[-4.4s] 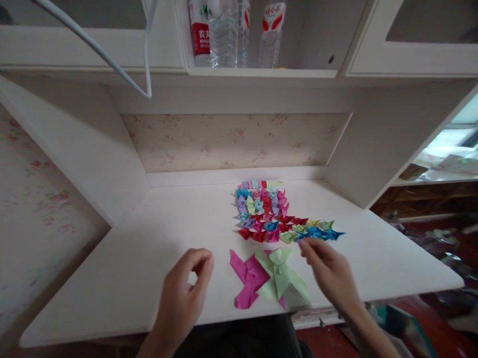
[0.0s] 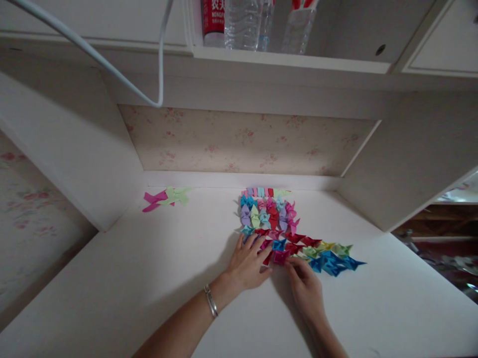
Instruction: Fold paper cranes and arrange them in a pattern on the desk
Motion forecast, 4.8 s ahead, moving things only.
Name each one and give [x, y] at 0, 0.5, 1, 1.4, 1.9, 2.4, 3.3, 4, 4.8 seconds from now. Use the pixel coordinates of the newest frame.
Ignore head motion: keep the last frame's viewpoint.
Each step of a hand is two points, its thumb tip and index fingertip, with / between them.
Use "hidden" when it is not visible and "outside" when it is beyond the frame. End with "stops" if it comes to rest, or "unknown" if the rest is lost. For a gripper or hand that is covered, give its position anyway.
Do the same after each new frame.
bunch of red, pink and blue origami: [263, 246] [269, 240] [247, 235] [246, 237] [248, 232] [241, 239] [232, 234] [232, 234] [217, 230]
small light blue origami piece: [242, 230] [236, 229] [229, 229] [221, 229] [230, 227] [228, 228] [224, 224] stops
left hand: [274, 270]/[274, 247] [286, 261]/[284, 241] [254, 251]/[255, 242] [252, 249]/[248, 224] [260, 245]/[261, 230] [251, 250]/[251, 239] [241, 246]/[240, 237] [240, 245]/[238, 238] [223, 242]/[222, 236]

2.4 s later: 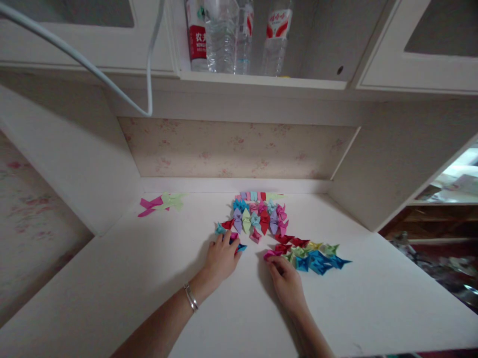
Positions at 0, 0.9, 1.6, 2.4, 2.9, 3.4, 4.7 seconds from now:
bunch of red, pink and blue origami: [232, 241] [224, 237] [224, 236] [210, 234] [182, 207] [166, 198] [162, 201]
small red origami piece: [228, 225] [228, 225] [228, 225] [228, 225] [228, 225] [228, 225] [163, 207]
left hand: [240, 251]/[240, 240] [230, 247]/[230, 239] [230, 246]/[229, 239] [214, 243]/[213, 238] [189, 208]/[185, 209] [183, 200]/[178, 193] [163, 190]/[166, 192]

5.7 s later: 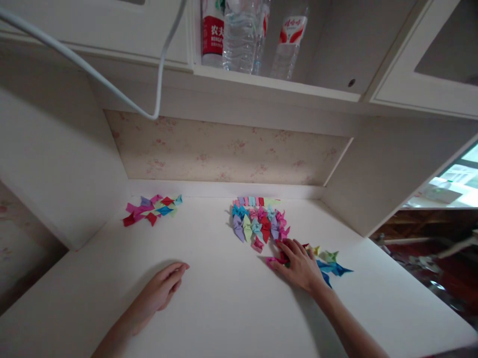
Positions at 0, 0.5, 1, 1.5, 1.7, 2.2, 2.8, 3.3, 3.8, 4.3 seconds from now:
bunch of magenta and red origami: [282, 257] [272, 261] [252, 252] [207, 224] [193, 225] [161, 201] stops
bunch of green, red and pink origami: hidden hidden hidden [233, 257] [233, 257] [233, 257] [233, 257] [244, 249] [254, 250] [250, 257]
bunch of blue origami: [330, 271] [330, 271] [330, 271] [330, 271] [330, 271] [330, 271] [330, 271] [305, 265] [290, 265] [293, 272]
yellow origami piece: [316, 251] [316, 251] [316, 251] [316, 251] [316, 251] [316, 251] [316, 251] [314, 252] [291, 248] [291, 249]
right hand: [274, 261]/[277, 242] [269, 271]/[269, 255] [250, 259]/[251, 248] [197, 225]/[203, 232] [179, 220]/[185, 226] [182, 223]/[188, 211] [297, 288]/[298, 276] [299, 274]/[300, 248] [280, 271]/[277, 255] [285, 276]/[285, 261]

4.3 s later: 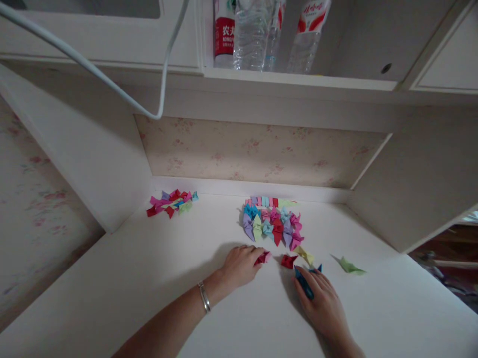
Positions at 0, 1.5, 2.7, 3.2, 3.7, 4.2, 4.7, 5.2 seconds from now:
bunch of green, red and pink origami: [260, 258] [183, 201] hidden hidden hidden hidden hidden hidden
bunch of blue origami: [306, 280] [305, 280] [175, 199] [188, 207] stops
blue origami piece: hidden hidden hidden hidden [272, 288] [283, 298] [211, 245] [157, 207]
green origami piece: [349, 266] [349, 266] [349, 266] [349, 266] [351, 267] [290, 251] [284, 262] [285, 257]
yellow origami piece: [305, 256] [305, 256] [305, 256] [305, 256] [305, 256] [284, 251] [284, 263] [285, 258]
left hand: [262, 263]/[266, 253] [234, 270]/[236, 273] [229, 280]/[232, 278] [230, 278]/[235, 277] [242, 291]/[244, 282] [282, 308]/[282, 299] [210, 251]/[211, 244] [176, 215]/[175, 212]
right hand: [295, 283]/[296, 267] [292, 280]/[295, 265] [163, 204]/[169, 188] [191, 245]/[189, 237] [339, 265]/[345, 254] [278, 262]/[282, 246] [277, 266]/[280, 256] [281, 263]/[283, 247]

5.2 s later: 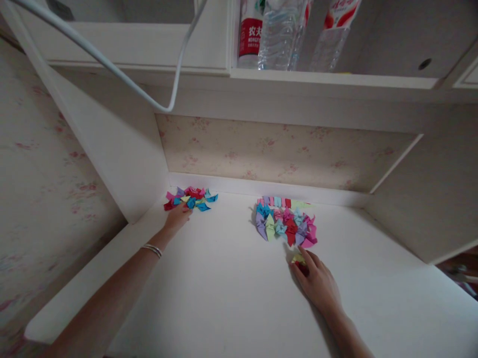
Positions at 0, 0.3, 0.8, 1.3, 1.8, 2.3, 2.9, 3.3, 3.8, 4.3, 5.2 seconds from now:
green origami piece: [298, 258] [297, 259] [238, 213] [213, 192] [213, 192] hidden hidden hidden hidden hidden hidden
yellow origami piece: [297, 259] [297, 260] [241, 214] [220, 193] stops
bunch of blue, green and lilac paper cranes: [267, 222] [267, 222] [267, 222] [267, 222] [267, 222] [268, 214] [264, 224] [256, 228] [237, 212] [192, 192] [188, 194]
left hand: [193, 210]/[191, 207] [212, 245]/[213, 242] [212, 246]/[215, 246] [211, 245]/[215, 245] [220, 248]/[222, 248] [292, 229]/[284, 210] [282, 229]/[278, 216] [268, 223]/[268, 223] [245, 207]/[244, 209] [210, 194]/[208, 191] [241, 245]/[238, 251]
right hand: [296, 264]/[298, 247] [296, 264]/[298, 251] [229, 209]/[230, 211] [210, 218]/[212, 216] [263, 255]/[259, 259] [277, 250]/[270, 252] [271, 254]/[264, 254] [271, 252]/[265, 254] [271, 251]/[266, 254] [271, 252]/[266, 254] [279, 251]/[280, 243]

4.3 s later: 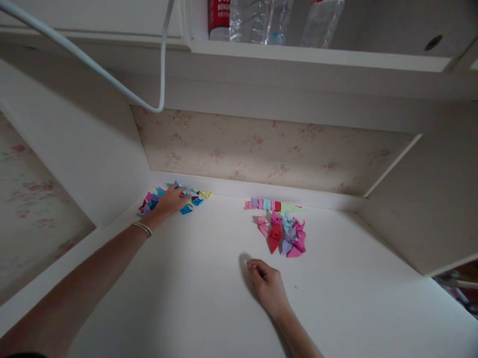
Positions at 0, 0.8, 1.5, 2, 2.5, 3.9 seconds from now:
bunch of red, pink and pale blue paper cranes: [277, 231] [277, 231] [268, 225] [263, 222] [220, 211] [176, 202]
lilac paper crane: [288, 243] [288, 243] [288, 243] [272, 243] [210, 240] [210, 243]
left hand: [189, 196]/[188, 193] [217, 256]/[214, 263] [219, 258]/[217, 265] [219, 260]/[219, 266] [218, 262]/[220, 267] [210, 252]/[212, 252]
right hand: [250, 265]/[246, 266] [259, 264]/[262, 254] unknown

